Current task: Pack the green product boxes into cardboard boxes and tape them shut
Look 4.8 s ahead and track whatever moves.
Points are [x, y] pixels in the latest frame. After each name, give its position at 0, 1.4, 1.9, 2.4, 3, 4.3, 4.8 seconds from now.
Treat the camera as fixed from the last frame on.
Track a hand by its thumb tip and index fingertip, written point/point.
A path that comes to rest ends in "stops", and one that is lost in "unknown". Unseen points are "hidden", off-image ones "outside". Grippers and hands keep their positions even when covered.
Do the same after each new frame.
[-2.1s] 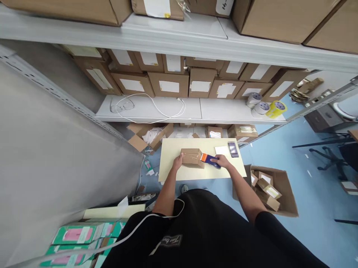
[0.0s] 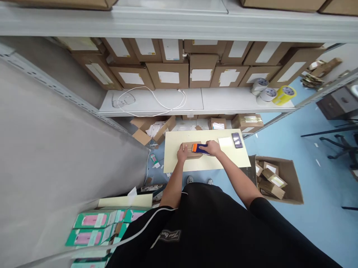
small brown cardboard box: [191, 150] [200, 150] [202, 150] [200, 145] [205, 144] stops
orange and blue tape dispenser: [200, 148] [226, 156] stops
white adhesive label: [225, 142] [225, 142] [225, 142] [225, 142] [225, 142] [233, 139] [239, 139]
left hand: [187, 145]/[184, 144] [196, 145]/[192, 145] [202, 152]/[193, 143] [199, 157]/[198, 146] [209, 152]/[203, 143] [220, 140]/[218, 134] [237, 138]/[231, 138]
right hand: [199, 147]/[206, 148] [211, 151]/[211, 149] [207, 150]/[208, 146] [209, 152]/[212, 145] [227, 141]/[229, 140] [239, 138]/[238, 138] [247, 138]/[243, 140]

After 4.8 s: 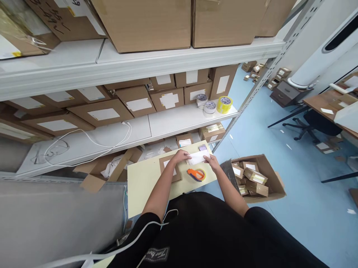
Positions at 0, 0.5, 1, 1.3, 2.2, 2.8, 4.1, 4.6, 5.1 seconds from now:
white adhesive label: [198, 157] [213, 151] [193, 162] [170, 154] [174, 153] [181, 163] [118, 175] [75, 200] [129, 179]
spare white label sheet: hidden [186, 153] [185, 159] [191, 160] stops
left hand: [192, 158]/[189, 159] [187, 154]/[186, 155] [187, 159]/[187, 158] [175, 160]/[174, 160] [178, 159]/[177, 156] [180, 160]/[181, 162] [112, 178]/[117, 178] [73, 210]/[77, 209] [133, 186]/[133, 186]
right hand: [203, 155]/[203, 156] [215, 150]/[215, 151] [195, 162]/[197, 158] [185, 158]/[184, 157] [184, 160]/[185, 162] [184, 163]/[184, 165] [148, 167]/[153, 165] unknown

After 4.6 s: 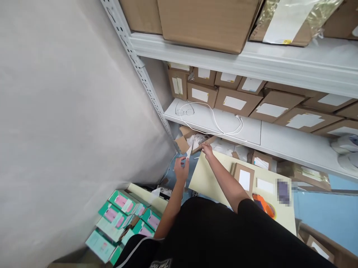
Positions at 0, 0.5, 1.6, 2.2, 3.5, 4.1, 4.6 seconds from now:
small brown cardboard box: [243, 179] [243, 179] [243, 179] [237, 176] [238, 171] [286, 212] [333, 250]
white adhesive label: [189, 152] [220, 162] [243, 177] [242, 176] hidden hidden hidden
left hand: [189, 159]/[187, 158] [220, 171]/[221, 170] [237, 181]/[237, 181] [237, 181]/[237, 180] unknown

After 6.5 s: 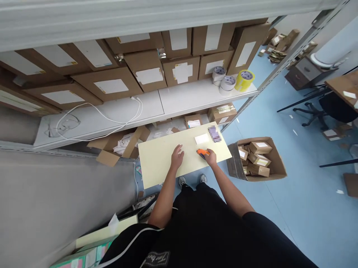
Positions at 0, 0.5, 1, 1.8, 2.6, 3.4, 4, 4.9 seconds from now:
orange and blue tape dispenser: [203, 153] [206, 153] [204, 146] [181, 146] [170, 156] [174, 152] [180, 148] [203, 121]
left hand: [185, 151]/[183, 146] [184, 157]/[183, 154] [184, 144]/[185, 140] [176, 156]/[177, 148] [159, 153]/[166, 154] [163, 141]/[169, 144] [159, 134]/[166, 135] [200, 136]/[196, 121]
right hand: [205, 153]/[205, 150] [204, 156]/[206, 154] [205, 150]/[204, 149] [183, 153]/[182, 152] [174, 163]/[175, 158] [177, 158]/[179, 147] [179, 155]/[181, 145] [201, 125]/[202, 127]

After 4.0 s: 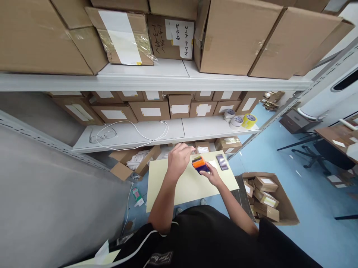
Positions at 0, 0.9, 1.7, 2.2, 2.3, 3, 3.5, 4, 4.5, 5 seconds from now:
orange and blue tape dispenser: [200, 165] [215, 148] [211, 126] [215, 126] stops
left hand: [193, 149]/[196, 151] [215, 158]/[213, 146] [205, 168]/[202, 159] [191, 186]/[186, 178] [187, 190]/[181, 183] outside outside unknown
right hand: [199, 172]/[199, 164] [216, 149]/[216, 152] [214, 126]/[214, 124] [200, 156]/[197, 151] [195, 164]/[191, 160] outside outside outside outside outside

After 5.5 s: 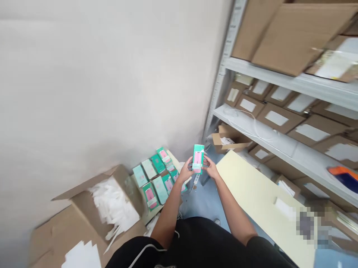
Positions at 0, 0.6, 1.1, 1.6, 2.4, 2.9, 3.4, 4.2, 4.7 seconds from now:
green product box: [198, 159] [270, 180] [263, 176] [258, 176] [256, 172] [257, 172] [258, 172] [255, 172] hidden
cup with shiny lid: hidden hidden hidden hidden hidden hidden [258, 172] [266, 169] [297, 165]
left hand: [198, 171]/[193, 156] [261, 185]/[262, 172] [258, 180]/[259, 169] [253, 176]/[260, 172] [259, 168]/[260, 166] [255, 171]/[260, 169] [253, 175]/[259, 169] [251, 175]/[258, 169] unknown
right hand: [202, 167]/[202, 155] [272, 187]/[273, 180] [263, 182]/[266, 177] [254, 182]/[260, 177] [251, 177]/[257, 174] [255, 174]/[257, 176] [264, 177]/[267, 176] [264, 169]/[271, 170] [296, 162]/[303, 165]

